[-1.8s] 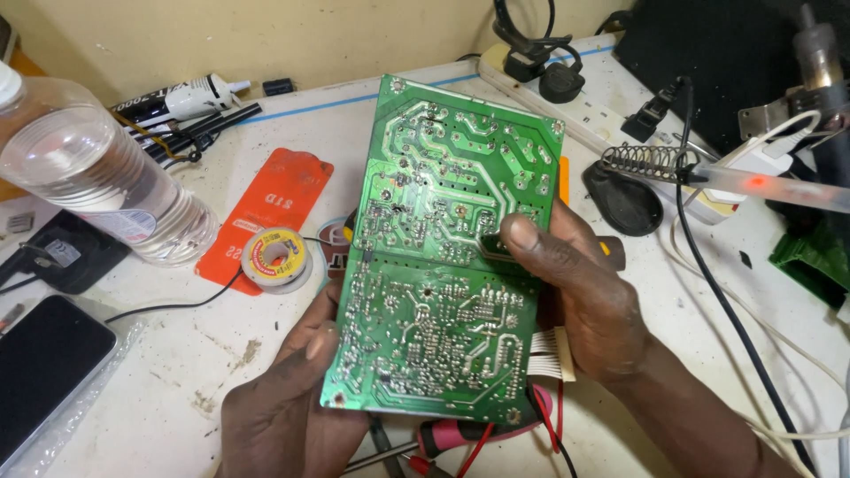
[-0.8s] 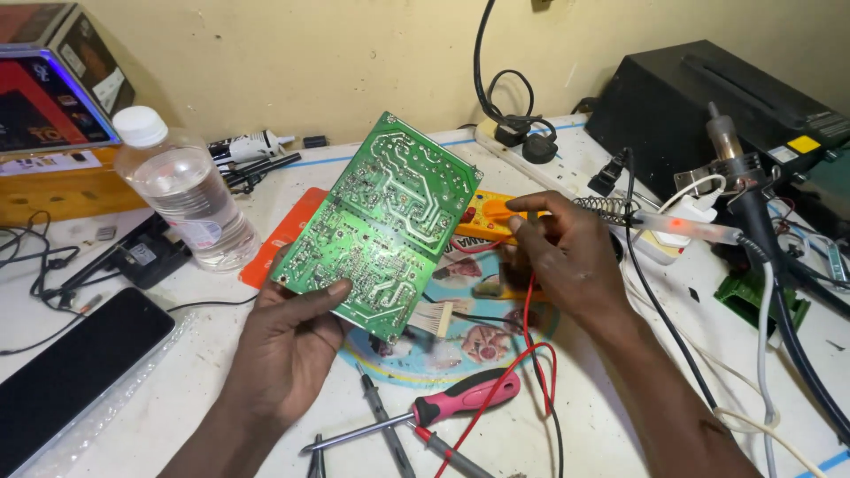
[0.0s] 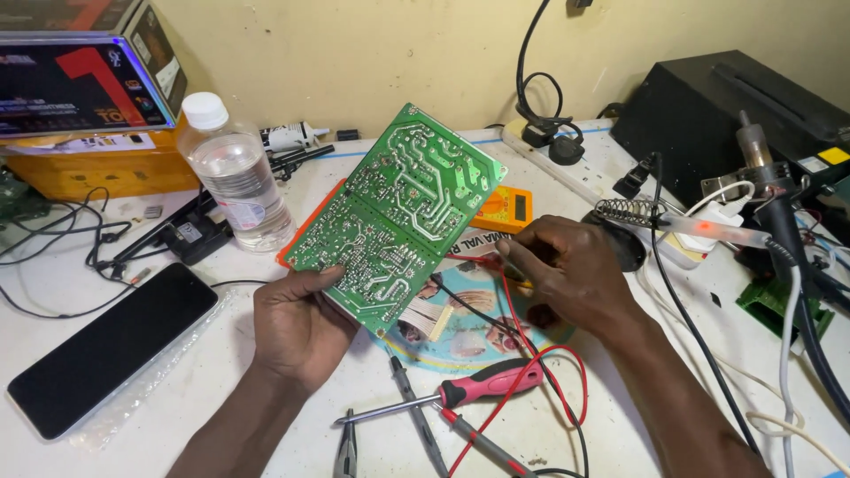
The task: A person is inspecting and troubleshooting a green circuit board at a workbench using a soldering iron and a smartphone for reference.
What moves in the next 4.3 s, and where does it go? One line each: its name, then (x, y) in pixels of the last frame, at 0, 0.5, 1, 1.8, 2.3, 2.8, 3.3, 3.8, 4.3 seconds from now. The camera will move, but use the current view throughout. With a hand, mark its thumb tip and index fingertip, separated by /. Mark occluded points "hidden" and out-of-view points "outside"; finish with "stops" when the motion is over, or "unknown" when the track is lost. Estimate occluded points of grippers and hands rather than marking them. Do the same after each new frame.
green circuit board: (394, 219) (432, 250) (427, 257) (436, 252) (435, 252) (437, 242) (440, 232) (441, 229) (444, 236)
gray multimeter probe with red lead: (481, 442) (481, 442) (459, 435) (511, 337) (549, 265) (556, 238) (548, 255) (580, 235) (521, 289)
gray multimeter probe with black lead: (418, 418) (418, 418) (418, 418) (397, 393) (505, 287) (509, 238) (407, 274) (395, 274) (401, 266)
left hand: (346, 273)/(341, 233) (374, 281)/(366, 242) (405, 303)/(385, 250) (413, 286)/(393, 253) (396, 278)/(346, 225) (401, 268)/(392, 227) (420, 234)/(423, 223) (422, 254)/(437, 231) (436, 252)/(448, 233)
right hand: (503, 243)/(507, 250) (529, 254)/(535, 266) (479, 457)/(482, 434) (390, 460)/(427, 424) (544, 290)/(541, 268) (540, 258)/(536, 248) (562, 241)/(541, 249) (584, 215)/(557, 190) (521, 266)/(504, 256)

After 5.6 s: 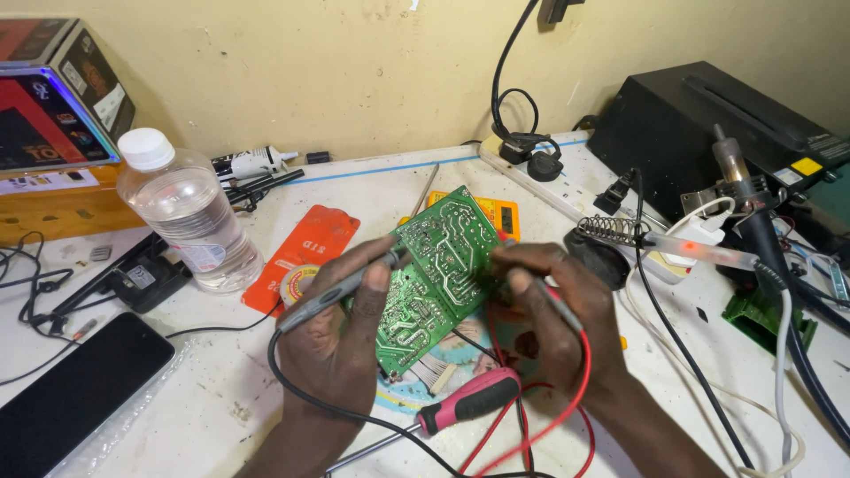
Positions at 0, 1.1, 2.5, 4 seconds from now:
green circuit board: (428, 279) (416, 309) (427, 304) (416, 290)
gray multimeter probe with red lead: (551, 297) (549, 275) (509, 275) (543, 274)
gray multimeter probe with black lead: (335, 292) (333, 262) (361, 295) (367, 320)
left hand: (377, 273)/(388, 241) (375, 258)/(399, 255) (385, 286)/(404, 267) (406, 309)/(418, 302)
right hand: (518, 277)/(498, 255) (497, 286)/(514, 236) (457, 321)/(487, 230) (513, 263)/(499, 236)

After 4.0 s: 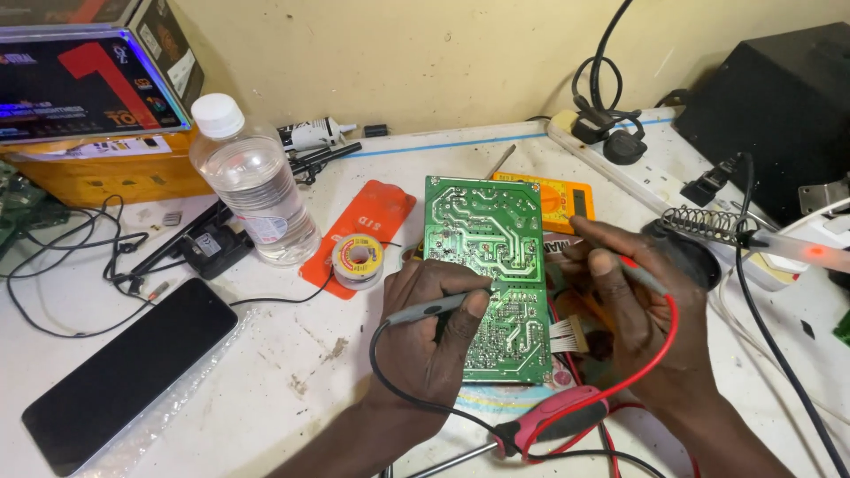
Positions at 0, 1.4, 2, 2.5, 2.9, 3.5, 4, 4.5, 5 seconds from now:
green circuit board: (486, 279) (481, 275) (474, 276) (475, 276) (464, 277) stops
gray multimeter probe with red lead: (632, 271) (588, 348) (601, 354) (594, 354) (583, 360) (576, 371) stops
gray multimeter probe with black lead: (432, 308) (466, 324) (460, 315) (455, 312) (459, 308) (438, 297) stops
left hand: (478, 300)/(486, 292) (511, 315)/(519, 302) (504, 308)/(506, 293) (502, 306)/(504, 297) (500, 302)/(505, 303) (488, 296)/(489, 298) (487, 293)/(492, 294) (487, 292)/(491, 300) (486, 291)/(488, 299)
right hand: (598, 256)/(579, 223) (538, 317)/(569, 332) (548, 321)/(581, 347) (541, 318)/(572, 344) (535, 324)/(560, 346) (526, 334)/(555, 351) (528, 332)/(558, 354) (524, 333)/(559, 355) (521, 343)/(551, 361)

